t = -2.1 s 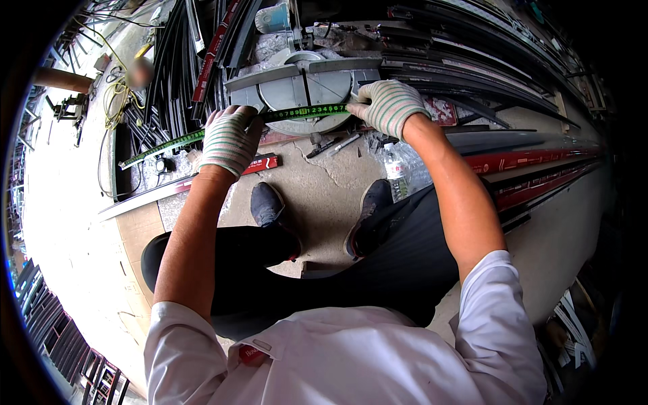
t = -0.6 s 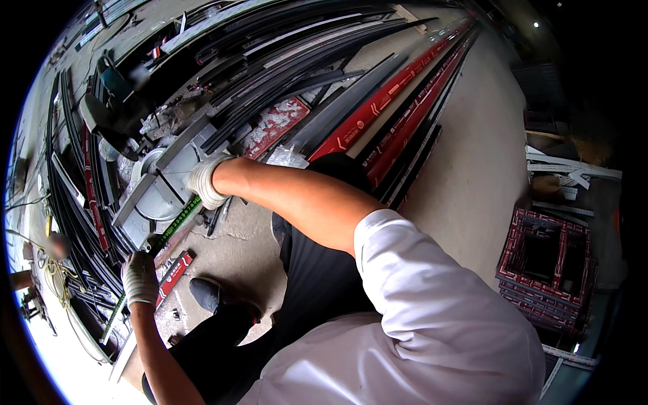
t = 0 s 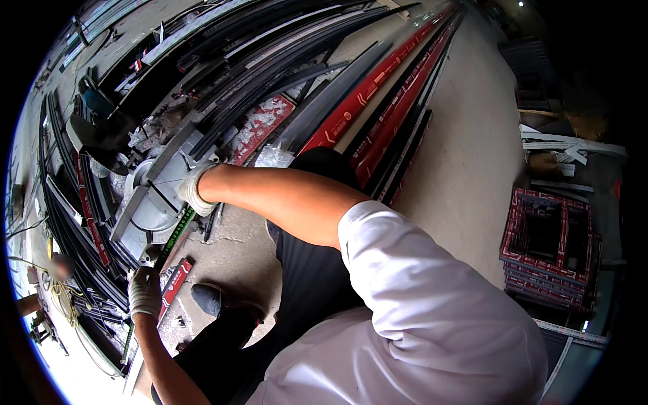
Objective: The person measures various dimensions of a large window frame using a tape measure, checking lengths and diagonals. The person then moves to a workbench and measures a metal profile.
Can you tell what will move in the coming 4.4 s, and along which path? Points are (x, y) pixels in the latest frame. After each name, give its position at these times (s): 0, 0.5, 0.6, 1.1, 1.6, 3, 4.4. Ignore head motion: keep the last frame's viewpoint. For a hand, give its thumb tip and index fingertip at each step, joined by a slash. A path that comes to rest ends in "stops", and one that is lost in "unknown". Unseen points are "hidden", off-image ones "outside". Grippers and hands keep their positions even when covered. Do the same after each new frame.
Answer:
green tape measure with black case: (176, 233) (181, 233) (179, 238) (187, 224) (180, 233) (230, 262) (227, 258)
left hand: (154, 273)/(153, 273) (152, 267)/(147, 262) (145, 274)/(141, 268) (140, 301)/(138, 294) (150, 290)/(149, 283) (158, 298)/(151, 281) (149, 293)/(149, 284)
right hand: (206, 207)/(195, 199) (210, 204)/(193, 197) (209, 208)/(190, 201) (221, 184)/(216, 177) (223, 180)/(219, 174) (254, 217)/(253, 210) (278, 191)/(275, 180)

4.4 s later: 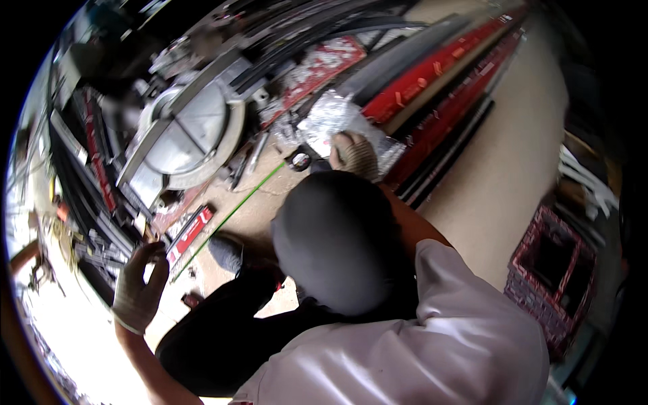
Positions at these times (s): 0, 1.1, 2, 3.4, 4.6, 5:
left hand: (162, 262)/(163, 248) (217, 283)/(208, 268) (216, 291)/(210, 272) (206, 288)/(197, 258) (191, 266)/(189, 245) (186, 257)/(186, 240)
right hand: (334, 148)/(335, 136) (322, 124)/(312, 103) (337, 140)/(327, 119) (338, 159)/(349, 135) (341, 116)/(362, 109) (347, 132)/(360, 117)

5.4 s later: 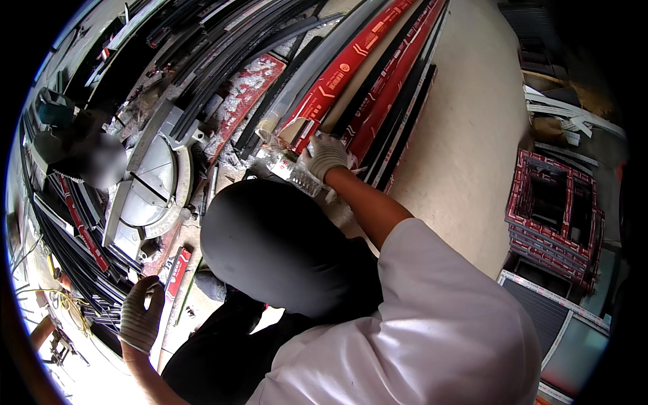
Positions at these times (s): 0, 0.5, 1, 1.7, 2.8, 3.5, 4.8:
narrow black profile with red film: (417, 122) (417, 122) (412, 139) (410, 136) (419, 137) (406, 133) (410, 131)
left hand: (158, 290)/(158, 282) (153, 286)/(155, 282) (155, 295)/(156, 293) (155, 296)/(155, 293) (155, 294)/(155, 292) (146, 303)/(145, 297) (136, 322)/(135, 317)
right hand: (305, 149)/(315, 141) (363, 186)/(369, 191) (349, 219)/(354, 219) (351, 220)/(356, 218) (370, 203)/(371, 202) (361, 199)/(372, 205) (363, 189)/(365, 197)

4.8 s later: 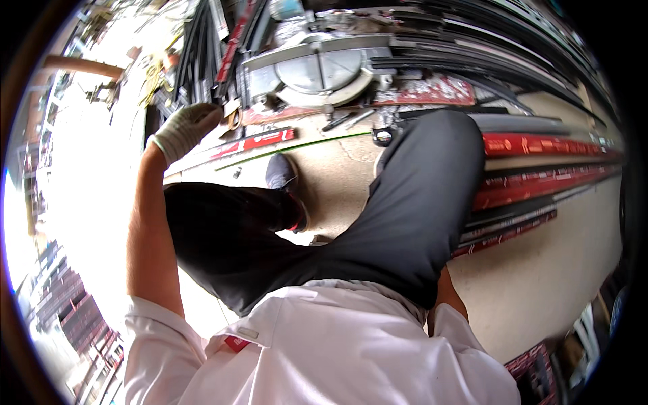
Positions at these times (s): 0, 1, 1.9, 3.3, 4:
green tape measure with black case: (299, 147) (299, 147) (266, 142) (227, 140) (230, 143)
left hand: (220, 114)/(220, 115) (244, 179)/(251, 185) (245, 175)/(254, 180) (263, 162)/(273, 165) (269, 164)/(277, 166)
right hand: (437, 240)/(431, 247) (490, 95)/(491, 95) (395, 155)/(389, 131) (345, 147)/(339, 136) (338, 149)/(333, 139)

